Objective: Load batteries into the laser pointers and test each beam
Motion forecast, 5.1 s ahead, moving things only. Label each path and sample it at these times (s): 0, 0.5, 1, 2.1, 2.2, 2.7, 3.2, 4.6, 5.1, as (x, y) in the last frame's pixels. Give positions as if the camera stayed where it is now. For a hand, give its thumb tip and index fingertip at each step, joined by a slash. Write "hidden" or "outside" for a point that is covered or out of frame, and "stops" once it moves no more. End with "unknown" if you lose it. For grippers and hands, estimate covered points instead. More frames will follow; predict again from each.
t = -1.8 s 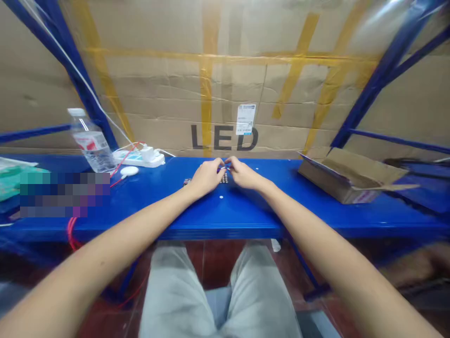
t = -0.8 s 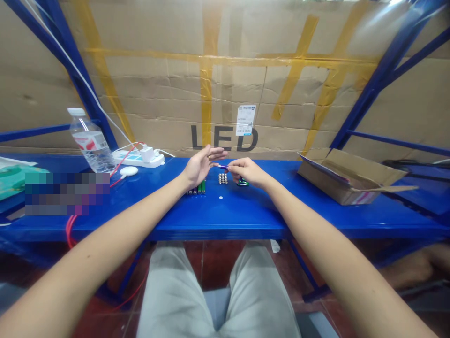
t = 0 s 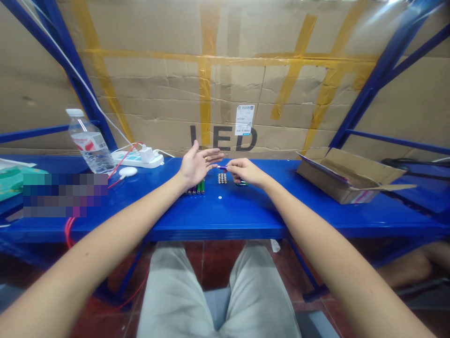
left hand: (197, 137)/(222, 151) (197, 137)/(222, 152) (199, 139)/(223, 152) (198, 138)/(222, 153) (198, 138)/(222, 153) (206, 141)/(223, 154) (216, 164)/(216, 163) unknown
right hand: (223, 168)/(228, 173) (224, 167)/(229, 172) (224, 168)/(229, 174) (225, 169)/(229, 174) (226, 169)/(230, 174) (226, 169)/(230, 174) (231, 167)/(223, 160) (236, 169)/(227, 161) (240, 167)/(232, 158)

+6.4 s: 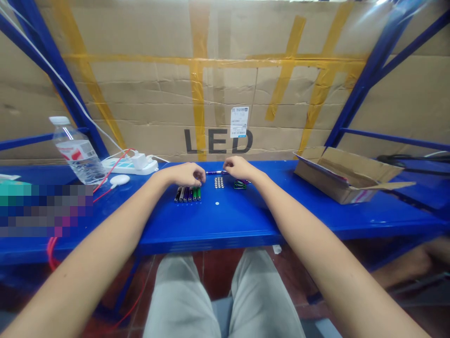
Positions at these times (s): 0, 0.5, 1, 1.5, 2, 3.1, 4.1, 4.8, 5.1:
green laser pointer body: (199, 193) (202, 192) (207, 191) (216, 182) (226, 165) (232, 165) (226, 171) stops
left hand: (197, 184)/(202, 184) (200, 185)/(201, 187) (206, 182)/(209, 185) (210, 179)/(212, 180) (212, 174)/(216, 177) (211, 187)/(219, 188) (215, 175)/(217, 178) (220, 171)/(222, 171) (213, 173)/(216, 175)
right hand: (227, 169)/(223, 170) (228, 168)/(223, 168) (228, 167)/(224, 168) (218, 167)/(217, 173) (228, 171)/(230, 172) (230, 168)/(228, 162) (229, 176)/(225, 168) stops

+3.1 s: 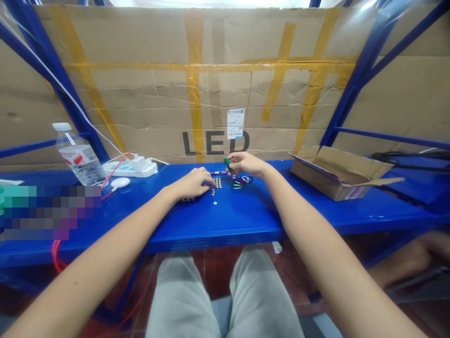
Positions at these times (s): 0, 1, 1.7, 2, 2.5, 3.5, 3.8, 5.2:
green laser pointer body: (229, 165) (224, 172) (219, 173) (220, 172) (221, 174) (219, 175) stops
silver button battery: (213, 192) (213, 192) (213, 192) (213, 192) (212, 192) (215, 172) hidden hidden
silver button battery: hidden hidden hidden hidden hidden (212, 194) (212, 194) (214, 173)
left hand: (209, 187)/(217, 189) (213, 176)/(214, 178) (217, 171)/(219, 172) (210, 174)/(214, 175) (213, 190)/(217, 194) (215, 171)/(216, 174) stops
right hand: (227, 168)/(225, 163) (226, 176)/(222, 169) (222, 177)/(218, 171) (223, 176)/(220, 171) (224, 177)/(221, 173) (224, 179)/(219, 174) (222, 181)/(217, 175) (221, 183)/(218, 176)

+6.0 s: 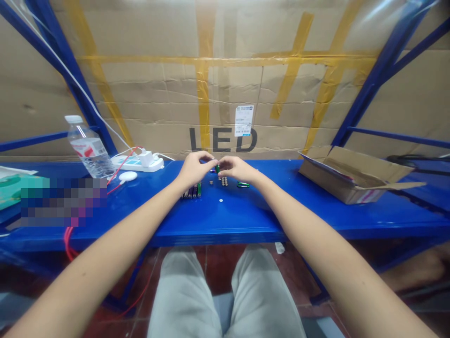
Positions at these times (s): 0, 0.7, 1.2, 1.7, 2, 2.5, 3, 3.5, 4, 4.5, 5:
green laser pointer body: (217, 168) (208, 161) (216, 163) (218, 169) (214, 169) (212, 169) (217, 164) (213, 168) (217, 167) (220, 169) (217, 167)
left hand: (217, 161)/(215, 162) (211, 157)/(212, 155) (219, 167)/(217, 165) (215, 165)/(214, 175) (218, 170)/(216, 170) (219, 169)/(217, 168) (217, 165)/(221, 163) (221, 170)/(216, 171) (221, 168)/(218, 170) (220, 169)/(221, 174) (220, 167)/(222, 168)
right hand: (219, 175)/(216, 169) (228, 154)/(226, 156) (222, 162)/(221, 162) (223, 167)/(225, 173) (222, 167)/(226, 173) (221, 166)/(227, 172) (224, 165)/(229, 172) (223, 167)/(228, 173) (224, 167)/(228, 173) (226, 170)/(231, 171) (223, 168)/(228, 172)

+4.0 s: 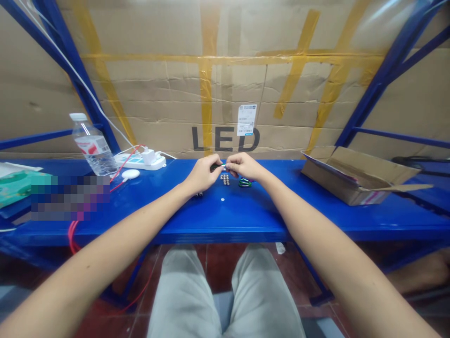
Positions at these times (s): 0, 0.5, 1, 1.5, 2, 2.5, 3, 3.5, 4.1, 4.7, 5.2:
green laser pointer body: (219, 166) (223, 167) (219, 165) (214, 164) (214, 165) (215, 172) (216, 175) (216, 172) (216, 169) (215, 165) (213, 165)
silver button battery: hidden hidden hidden (229, 188) (229, 188) (229, 188) (229, 188) (229, 189) (221, 167) hidden hidden
left hand: (223, 167)/(220, 169) (223, 168)/(223, 173) (222, 166)/(224, 167) (220, 163)/(224, 164) (220, 165)/(225, 165) (221, 178)/(223, 173) (219, 181)/(225, 177) (219, 176)/(223, 171) (221, 176)/(222, 160) (218, 169)/(219, 163) (217, 169)/(217, 166)
right hand: (226, 166)/(230, 172) (228, 169)/(233, 170) (225, 167)/(230, 171) (233, 167)/(236, 172) (235, 169)/(239, 173) (237, 168)/(241, 173) (237, 171)/(240, 174) (231, 190)/(228, 191) (223, 167)/(221, 170) (227, 161)/(226, 161) (230, 210)/(225, 206)

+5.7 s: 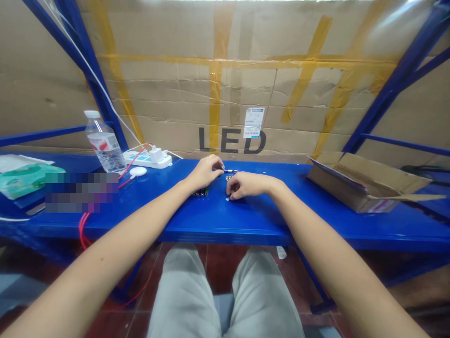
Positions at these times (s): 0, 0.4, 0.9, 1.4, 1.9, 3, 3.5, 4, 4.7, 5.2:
green laser pointer body: (219, 167) (220, 170) (222, 171) (220, 167) (220, 167) (224, 169) (227, 170) (222, 170) (229, 173) (232, 172)
end cap with green carabiner: (250, 188) (250, 188) (250, 188) (250, 188) (243, 190) (234, 169) (234, 170) (234, 173) (235, 174) (238, 175)
silver button battery: (230, 196) (229, 177) (228, 170) hidden hidden hidden hidden hidden hidden hidden
left hand: (222, 172)/(223, 169) (223, 173)/(224, 170) (226, 175)/(230, 173) (226, 172)/(226, 169) (225, 171)/(225, 168) (231, 171)/(231, 171) (231, 166)/(227, 177) (233, 172)/(232, 173) (231, 174)/(231, 178) (232, 175)/(233, 179)
right hand: (233, 200)/(229, 198) (234, 182)/(229, 182) (233, 173)/(229, 173) (248, 184)/(247, 184) (245, 193)/(243, 193) (234, 169)/(235, 167) (236, 169)/(234, 172) (236, 173)/(239, 180) (233, 176)/(241, 183) (234, 176)/(239, 180)

